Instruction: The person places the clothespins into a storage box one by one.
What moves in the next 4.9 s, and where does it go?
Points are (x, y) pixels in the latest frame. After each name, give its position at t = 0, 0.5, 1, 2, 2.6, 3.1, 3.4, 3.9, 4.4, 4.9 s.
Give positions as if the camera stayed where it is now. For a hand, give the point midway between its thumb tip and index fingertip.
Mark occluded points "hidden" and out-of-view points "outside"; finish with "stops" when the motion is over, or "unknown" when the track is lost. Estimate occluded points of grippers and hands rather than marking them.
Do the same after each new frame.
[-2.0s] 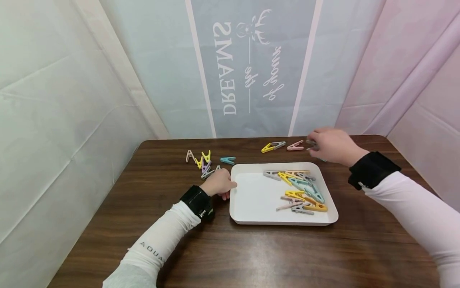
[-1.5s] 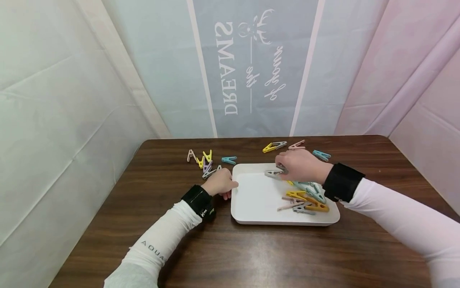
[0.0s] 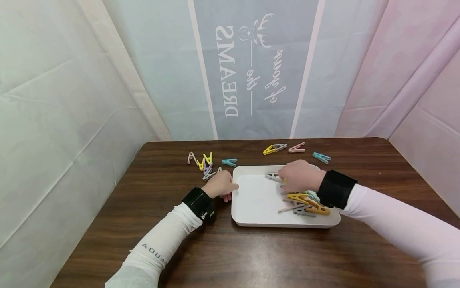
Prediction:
teal clothespin: (321, 158) (321, 158) (321, 158) (322, 157) (321, 157) (316, 150) (296, 155) (272, 178) (273, 184) (276, 186)
right hand: (289, 187) (309, 147) (328, 149) (331, 161) (332, 161) (327, 154) (306, 159) (281, 181) (280, 186) (284, 188)

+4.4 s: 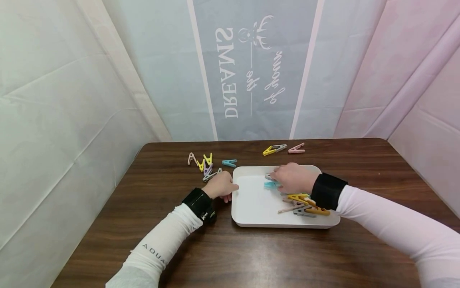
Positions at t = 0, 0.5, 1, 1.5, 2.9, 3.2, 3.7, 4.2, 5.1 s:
pink clothespin: (297, 150) (297, 150) (297, 150) (297, 150) (296, 150) (296, 149) (298, 149) (291, 147) (275, 196)
right hand: (279, 187) (283, 189) (286, 180) (302, 147) (305, 157) (304, 156) (306, 154) (301, 153) (285, 201)

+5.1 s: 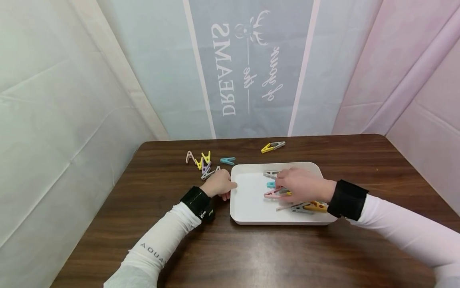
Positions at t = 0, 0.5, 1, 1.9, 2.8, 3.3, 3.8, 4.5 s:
right hand: (284, 198) (284, 202) (284, 203) (285, 195) (279, 144) (280, 148) (282, 150) (284, 149)

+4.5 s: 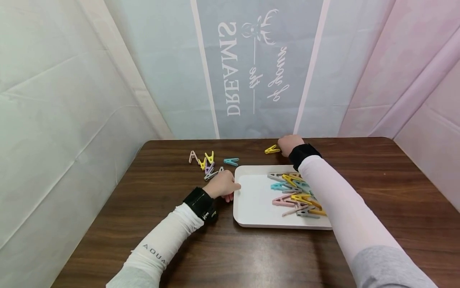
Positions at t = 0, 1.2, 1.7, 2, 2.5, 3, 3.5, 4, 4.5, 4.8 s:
gray clothespin: hidden hidden hidden hidden hidden (312, 216) (313, 216) (322, 221) stops
right hand: (289, 150) (287, 185) (310, 215) (322, 219) (324, 220) (320, 219) (321, 217) (319, 199) (294, 156) (283, 144)

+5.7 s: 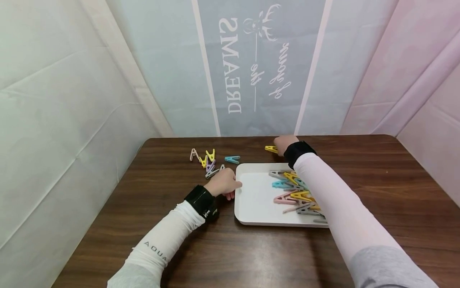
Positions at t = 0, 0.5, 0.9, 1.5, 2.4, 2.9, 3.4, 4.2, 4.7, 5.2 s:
yellow clothespin: (272, 150) (272, 151) (275, 146) (278, 141) (300, 211) (302, 216) stops
right hand: (285, 151) (283, 150) (286, 147) (290, 144) (312, 217) (315, 223) (315, 220) (330, 184) (332, 178) (333, 180)

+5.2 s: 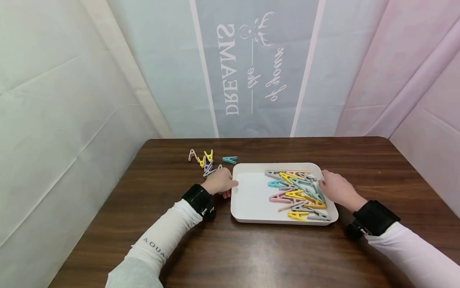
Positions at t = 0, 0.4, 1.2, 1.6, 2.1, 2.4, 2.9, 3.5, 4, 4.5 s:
teal clothespin: (229, 159) (229, 159) (235, 158) (236, 156) (244, 151) (264, 168) hidden hidden (266, 184) (266, 184)
left hand: (237, 189) (231, 160) (240, 160) (240, 158) (251, 155) (269, 174) (274, 186) (276, 186) (242, 157) (223, 175)

